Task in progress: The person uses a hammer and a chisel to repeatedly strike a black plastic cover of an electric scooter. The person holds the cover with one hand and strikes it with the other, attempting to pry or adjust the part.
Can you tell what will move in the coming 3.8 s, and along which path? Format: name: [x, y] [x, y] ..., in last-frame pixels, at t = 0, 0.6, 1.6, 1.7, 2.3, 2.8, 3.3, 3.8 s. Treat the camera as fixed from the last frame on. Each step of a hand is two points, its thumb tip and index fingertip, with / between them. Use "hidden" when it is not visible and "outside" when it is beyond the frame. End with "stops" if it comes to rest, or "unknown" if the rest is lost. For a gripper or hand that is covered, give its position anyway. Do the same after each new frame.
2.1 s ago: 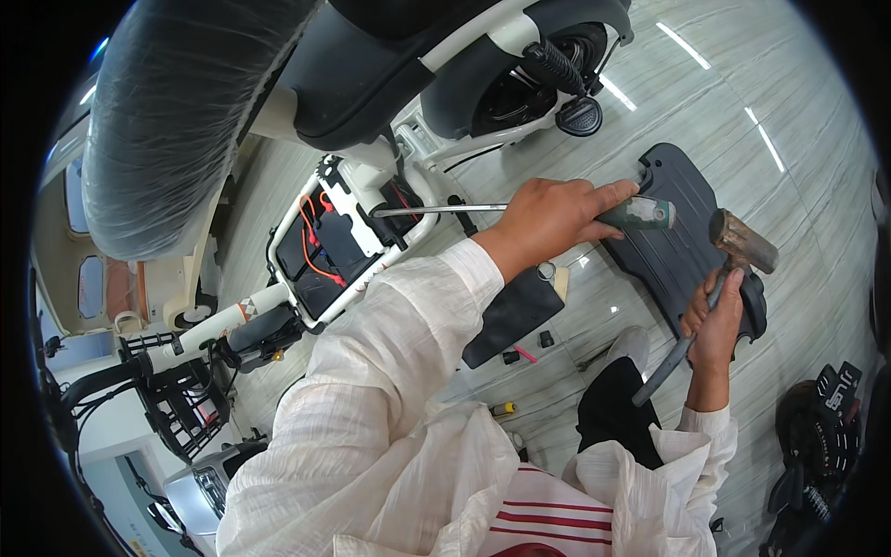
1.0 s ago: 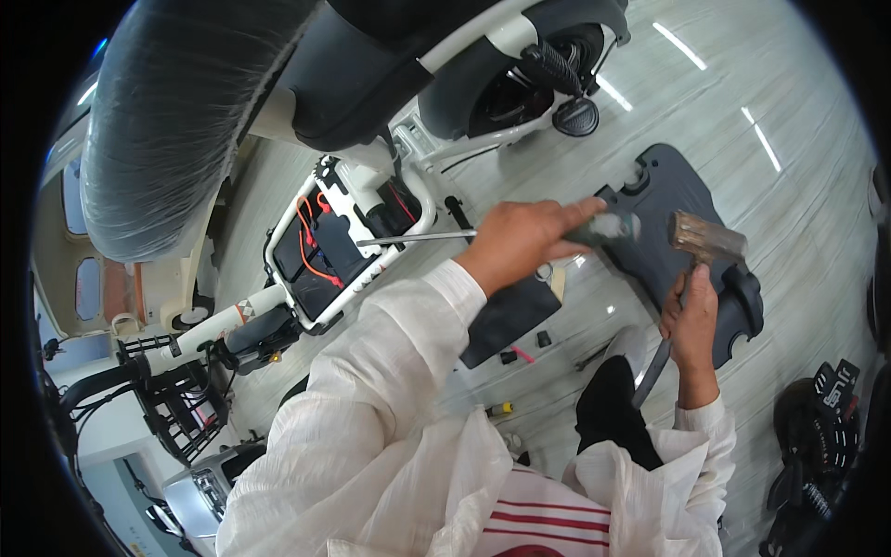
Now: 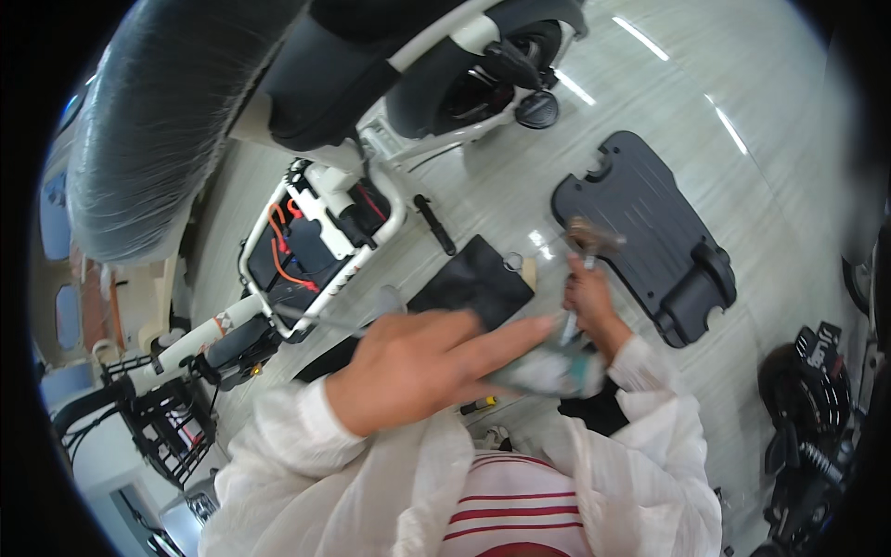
long screwdriver with green handle: [529, 369] [461, 466] [279, 518] [279, 518] [271, 514] [314, 476] [426, 452] [477, 347]
rusty hammer with gray metal handle: [585, 265] [567, 299] [529, 333] stops
left hand: [489, 388]/[544, 320] [433, 454]/[469, 436] [283, 508]/[275, 508] [283, 508]/[276, 507] [268, 528]/[272, 504] [330, 475]/[286, 438] [411, 410]/[396, 383] [386, 245]/[397, 243]
right hand: [571, 254]/[577, 272] [558, 291]/[566, 290] [367, 212]/[388, 202] [369, 211]/[389, 203] [363, 214]/[385, 205] [382, 214]/[409, 199] [414, 482]/[422, 466] [437, 425]/[459, 405]

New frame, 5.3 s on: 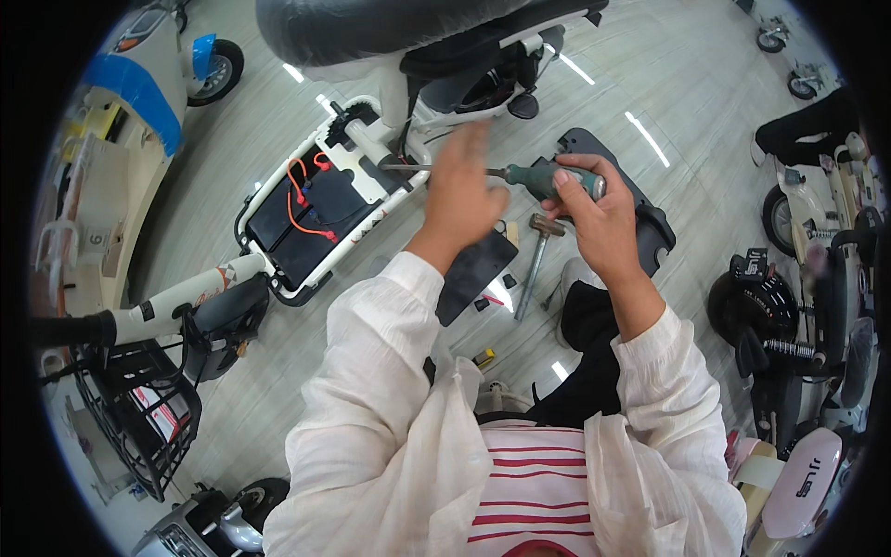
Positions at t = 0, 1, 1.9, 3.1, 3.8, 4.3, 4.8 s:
long screwdriver with green handle: [540, 180] [574, 206] [528, 193] [536, 207] [518, 211] [512, 211] [497, 209]
rusty hammer with gray metal handle: [537, 258] [530, 302] [647, 197] [673, 261] [651, 258] [645, 258] [643, 269]
left hand: [482, 174]/[467, 121] [547, 193]/[545, 183] [514, 195]/[521, 173] [517, 198]/[529, 183] [512, 209]/[514, 189] [513, 208]/[509, 188] [503, 205]/[494, 187]
right hand: [558, 171]/[557, 164] [533, 254]/[543, 258] [650, 195]/[634, 217] [650, 302]/[641, 271] [623, 295]/[619, 265] [623, 296]/[610, 269] [600, 302]/[603, 280]

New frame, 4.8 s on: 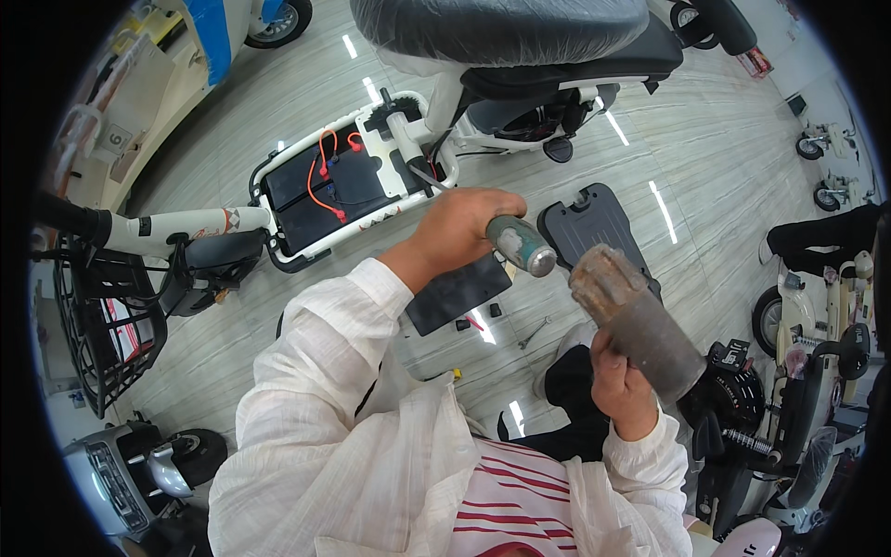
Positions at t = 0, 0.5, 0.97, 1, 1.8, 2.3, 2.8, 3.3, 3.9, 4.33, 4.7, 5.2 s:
long screwdriver with green handle: [512, 238] [489, 242] [497, 269] [500, 270] [428, 270] [375, 303] [367, 301] [357, 299] [356, 287] [343, 269] [341, 284] [354, 290]
rusty hammer with gray metal handle: [631, 331] [620, 393] [621, 356] [621, 353] [573, 335] [577, 321] [567, 319] [529, 343] [401, 416] [408, 409] [418, 401] [425, 398]
left hand: [519, 236]/[516, 217] [507, 236]/[496, 221] [517, 262]/[503, 245] [520, 264]/[506, 246] [470, 271]/[443, 255] [412, 292]/[398, 279] [404, 289]/[393, 277] [399, 282]/[384, 273] [398, 272]/[386, 262] [382, 251]/[372, 242] [387, 259]/[375, 252] [397, 267]/[386, 263]
right hand: [583, 351]/[591, 332] [558, 381]/[566, 369] [571, 359]/[580, 346] [573, 359]/[581, 345] [542, 355]/[568, 338] [557, 346]/[571, 340] [553, 343]/[562, 338] [525, 365]/[534, 352] [409, 437]/[433, 416] [411, 423]/[442, 402] [423, 415]/[451, 393] [428, 414]/[459, 392]

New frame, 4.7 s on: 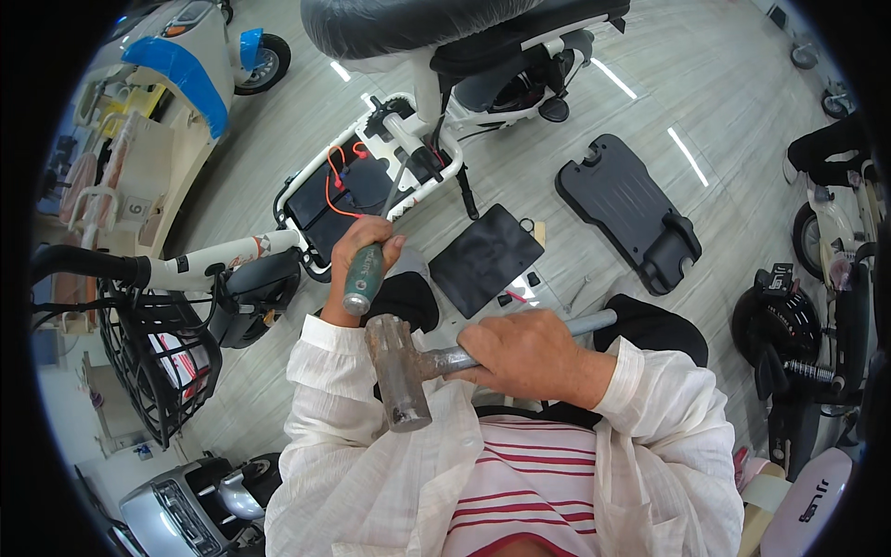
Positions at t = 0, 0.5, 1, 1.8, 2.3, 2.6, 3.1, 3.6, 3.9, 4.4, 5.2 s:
long screwdriver with green handle: [366, 270] [379, 272] [382, 267] [363, 255] [364, 256] [360, 252] [541, 257] [613, 199] [605, 198] [595, 196] [588, 191]
rusty hammer with gray metal handle: [450, 361] [456, 356] [456, 355] [452, 330] [412, 349] [423, 364] [651, 183] [654, 190] [637, 195] [625, 195] [608, 201]
left hand: [405, 239]/[391, 234] [414, 244]/[402, 241] [415, 239]/[406, 238] [401, 225]/[389, 226] [399, 223]/[388, 223] [395, 228]/[386, 228] [549, 258]/[548, 225] [613, 217]/[600, 191] [608, 212]/[593, 191] [599, 208]/[583, 192] [587, 201]/[572, 189]
right hand: [457, 374]/[479, 347] [462, 373]/[487, 345] [464, 372]/[490, 343] [455, 351]/[483, 328] [424, 361]/[454, 338] [427, 375]/[460, 350] [624, 194]/[631, 195] [641, 201]/[634, 192] [621, 197]/[619, 197] [612, 191]/[611, 200] [611, 188]/[603, 201]

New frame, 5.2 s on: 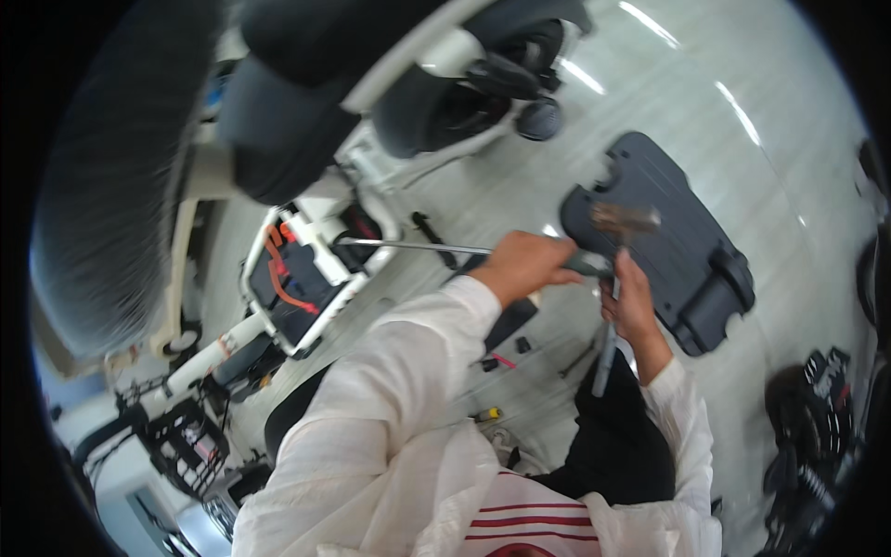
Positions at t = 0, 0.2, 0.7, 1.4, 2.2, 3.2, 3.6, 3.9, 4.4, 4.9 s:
long screwdriver with green handle: [585, 262] [588, 246] [588, 232] [560, 224] [595, 235] [588, 223] [592, 224] [580, 229] [591, 241] [590, 239]
rusty hammer with gray metal handle: [617, 272] [641, 287] [652, 301] [716, 283] hidden [688, 306] [710, 302] [662, 307] [698, 302] [687, 303]
left hand: [580, 280]/[563, 256] [581, 266]/[562, 241] [584, 255]/[559, 232] [561, 251]/[537, 226] [594, 261]/[570, 230] [586, 250]/[562, 222] [583, 250]/[563, 219] [573, 254]/[551, 226] [584, 268]/[562, 239] [585, 263]/[562, 235]
right hand: [624, 252]/[611, 268] [658, 259]/[635, 280] [667, 270]/[649, 296] [724, 255]/[710, 268] unknown

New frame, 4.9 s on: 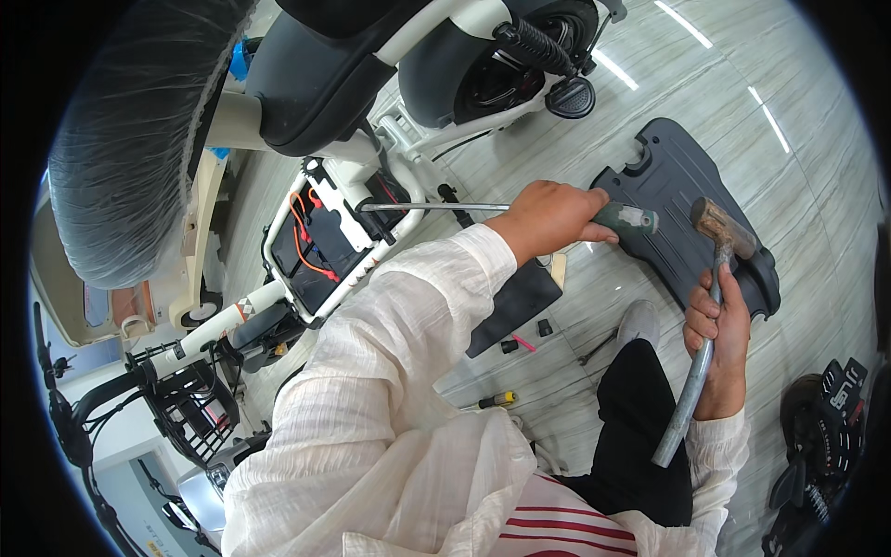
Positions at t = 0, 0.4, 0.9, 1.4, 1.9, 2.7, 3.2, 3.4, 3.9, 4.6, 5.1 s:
long screwdriver with green handle: [620, 217] [618, 216] [609, 204] [622, 217] [620, 232] [604, 207] [606, 256] [577, 269] [327, 386] [284, 451] [380, 478]
rusty hammer with gray metal handle: [716, 291] [718, 301] [686, 303] [711, 300] [708, 298] [804, 369] [775, 414] [743, 499] [644, 489] [592, 371] [612, 315]
left hand: [613, 241]/[591, 212] [608, 237]/[589, 208] [603, 229]/[579, 198] [610, 243]/[590, 211] [601, 260]/[585, 220] [592, 243]/[577, 194] [587, 295]/[576, 237] [563, 313]/[552, 245] [372, 386]/[343, 382] [320, 432]/[287, 428] [383, 466]/[365, 453]
right hand: [728, 263]/[710, 280] [735, 264]/[714, 285] [698, 271]/[681, 291] [724, 272]/[704, 290] [724, 270]/[702, 290] [826, 349]/[781, 358] [777, 410]/[741, 422] [759, 501]/[720, 490] [643, 515]/[660, 466] [586, 330]/[586, 344] [590, 328]/[601, 333]

